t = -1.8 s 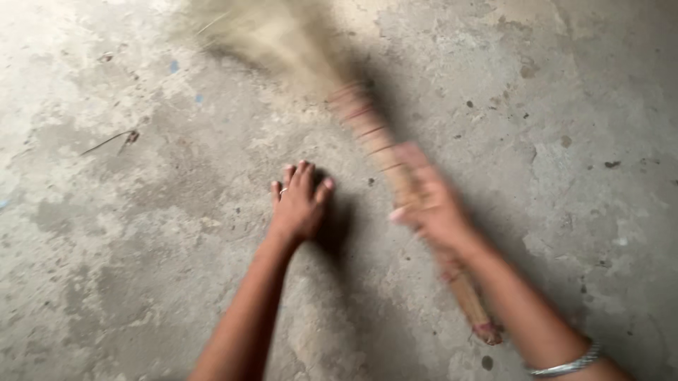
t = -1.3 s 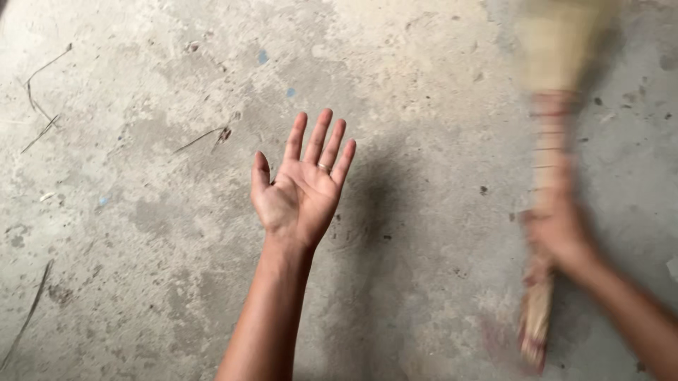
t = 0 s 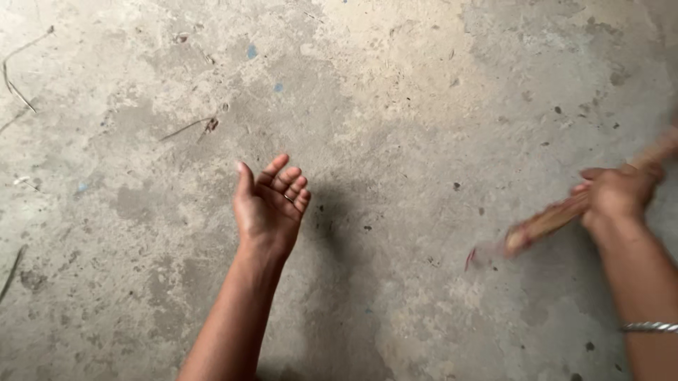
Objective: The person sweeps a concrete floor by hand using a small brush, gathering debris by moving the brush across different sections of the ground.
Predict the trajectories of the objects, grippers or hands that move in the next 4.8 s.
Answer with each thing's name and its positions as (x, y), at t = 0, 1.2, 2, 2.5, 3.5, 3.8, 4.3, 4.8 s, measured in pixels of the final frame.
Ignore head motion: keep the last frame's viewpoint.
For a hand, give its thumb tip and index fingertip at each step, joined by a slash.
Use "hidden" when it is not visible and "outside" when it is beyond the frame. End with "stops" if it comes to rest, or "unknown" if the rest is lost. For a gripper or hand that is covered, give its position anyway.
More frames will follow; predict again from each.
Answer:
straw hand broom: (651, 157) (369, 146) (354, 154) (597, 243) (423, 168) (339, 119) (424, 164) (531, 215)
left hand: (239, 165)/(287, 159) (340, 193)/(345, 190) (342, 204)/(341, 171) (564, 247)/(536, 194) (403, 218)/(399, 220) (355, 154)/(361, 169) (405, 211)/(406, 198) (488, 251)/(517, 219)
right hand: (602, 180)/(634, 161) (365, 214)/(378, 182) (462, 206)/(486, 172) (483, 203)/(492, 178) stops

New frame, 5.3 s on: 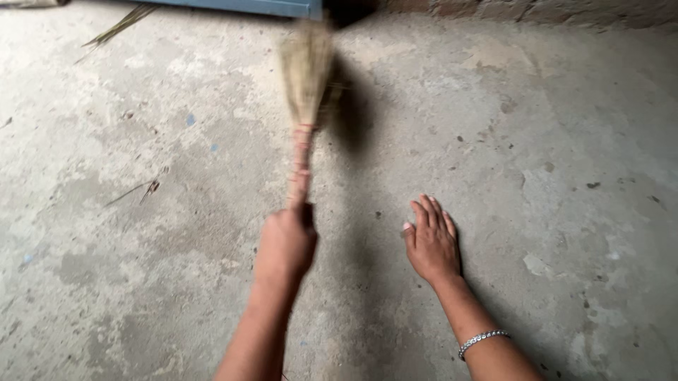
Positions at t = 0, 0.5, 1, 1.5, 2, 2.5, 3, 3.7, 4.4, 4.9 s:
straw hand broom: (301, 169) (362, 194) (429, 217) (419, 205) (336, 172) (354, 192) (407, 208) (401, 206) (357, 202) (453, 220)
left hand: (308, 208)/(306, 182) (359, 228)/(357, 209) (409, 250)/(421, 217) (387, 248)/(401, 224) (342, 217)/(332, 193) (353, 227)/(351, 202) (397, 243)/(394, 232) (393, 243)/(398, 213) (345, 233)/(345, 212) (419, 261)/(437, 235)
right hand: (405, 224)/(414, 200) (401, 235)/(416, 201) (404, 239)/(420, 206) (404, 232)/(416, 211) stops

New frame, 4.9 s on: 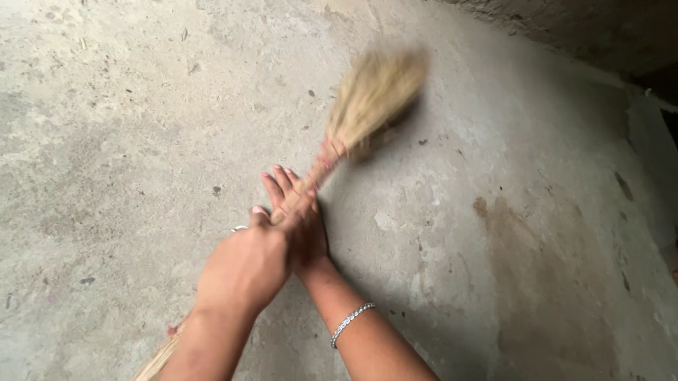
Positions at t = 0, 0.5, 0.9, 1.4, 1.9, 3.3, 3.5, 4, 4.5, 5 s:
straw hand broom: (305, 188) (57, 135) (308, 216) (168, 126) (171, 155) (229, 179) (74, 152) (284, 196) (191, 125) (170, 152)
left hand: (271, 241)/(290, 207) (111, 190)/(108, 170) (273, 248)/(282, 222) (173, 186)/(164, 137) (160, 210)/(158, 200) (212, 230)/(209, 220) (103, 205)/(98, 177) (253, 245)/(256, 225) (194, 183)/(188, 122) (177, 194)/(176, 167)

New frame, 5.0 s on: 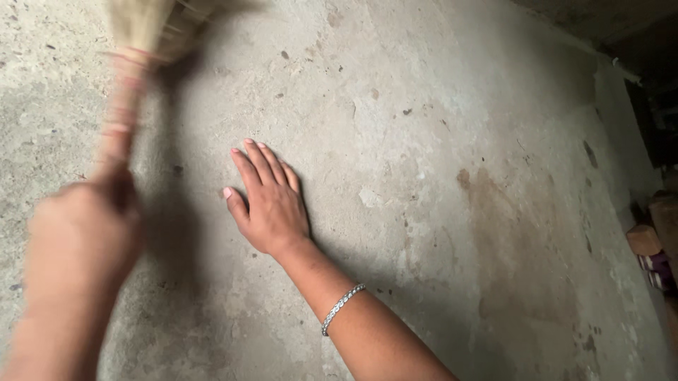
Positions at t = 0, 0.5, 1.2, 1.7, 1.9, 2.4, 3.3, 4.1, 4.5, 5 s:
straw hand broom: (119, 125) (294, 172) (237, 142) (195, 153) (82, 197) (254, 148) (114, 174) (106, 196) (333, 152) (233, 111)
left hand: (131, 177)/(129, 144) (256, 217)/(266, 195) (185, 205)/(184, 177) (118, 248)/(42, 167) (106, 242)/(34, 170) (102, 240)/(50, 184) (100, 218)/(81, 188) (65, 175)/(83, 208) (110, 254)/(55, 162) (116, 250)/(62, 160)
right hand: (229, 191)/(238, 149) (228, 190)/(236, 147) (220, 165)/(251, 135) (191, 218)/(202, 144) (122, 258)/(71, 146) (238, 194)/(267, 132) (159, 274)/(128, 164) (158, 258)/(121, 145) (293, 160)/(344, 147) (229, 181)/(254, 96)

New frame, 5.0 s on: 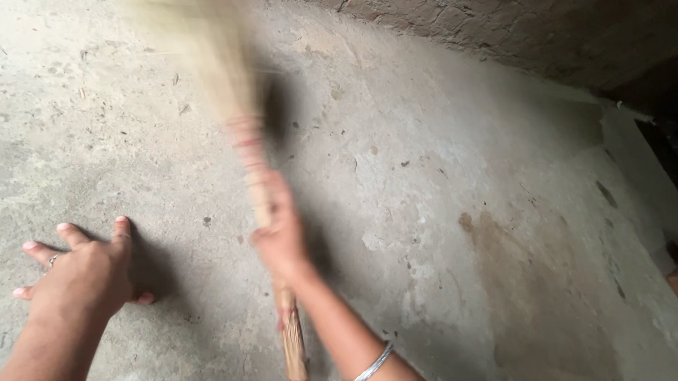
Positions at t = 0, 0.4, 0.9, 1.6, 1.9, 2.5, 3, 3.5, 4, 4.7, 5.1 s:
straw hand broom: (256, 175) (284, 189) (351, 180) (233, 193) (342, 188) (327, 167) (152, 233) (347, 190) (291, 159) (228, 176) (318, 180)
right hand: (251, 230)/(272, 163) (267, 242)/(297, 193) (318, 199)/(359, 180) (235, 254)/(246, 191) (305, 210)/(342, 188) (304, 212)/(337, 183) (202, 303)/(187, 225) (311, 201)/(312, 205) (274, 211)/(279, 210) (223, 244)/(238, 235) (288, 217)/(290, 218)

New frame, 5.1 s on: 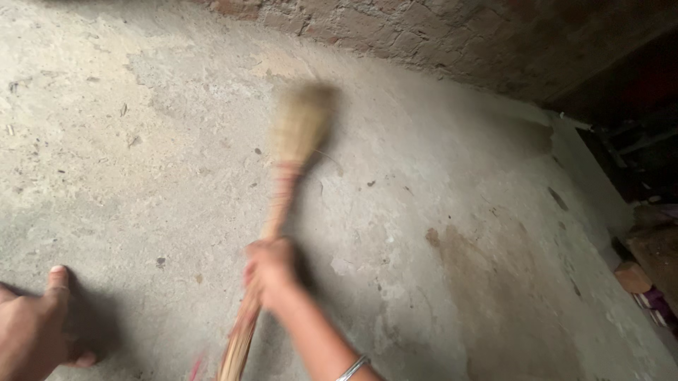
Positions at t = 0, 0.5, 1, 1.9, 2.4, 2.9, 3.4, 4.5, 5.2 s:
straw hand broom: (280, 206) (299, 176) (107, 262) (174, 205) (243, 196) (317, 185) (195, 207) (282, 202) (302, 204)
left hand: (97, 339)/(73, 267) (86, 347)/(71, 265) (99, 348)/(77, 265) (98, 349)/(86, 256) (97, 353)/(82, 258) (106, 348)/(90, 252) (129, 251)/(114, 210) (123, 236)/(110, 194) (120, 311)/(64, 251)
right hand: (249, 247)/(251, 248) (270, 214)/(275, 218) (123, 328)/(142, 310) (178, 275)/(204, 207) (234, 248)/(263, 198) (283, 224)/(318, 189) (210, 279)/(222, 212) (256, 249)/(282, 207) (270, 236)/(302, 203)

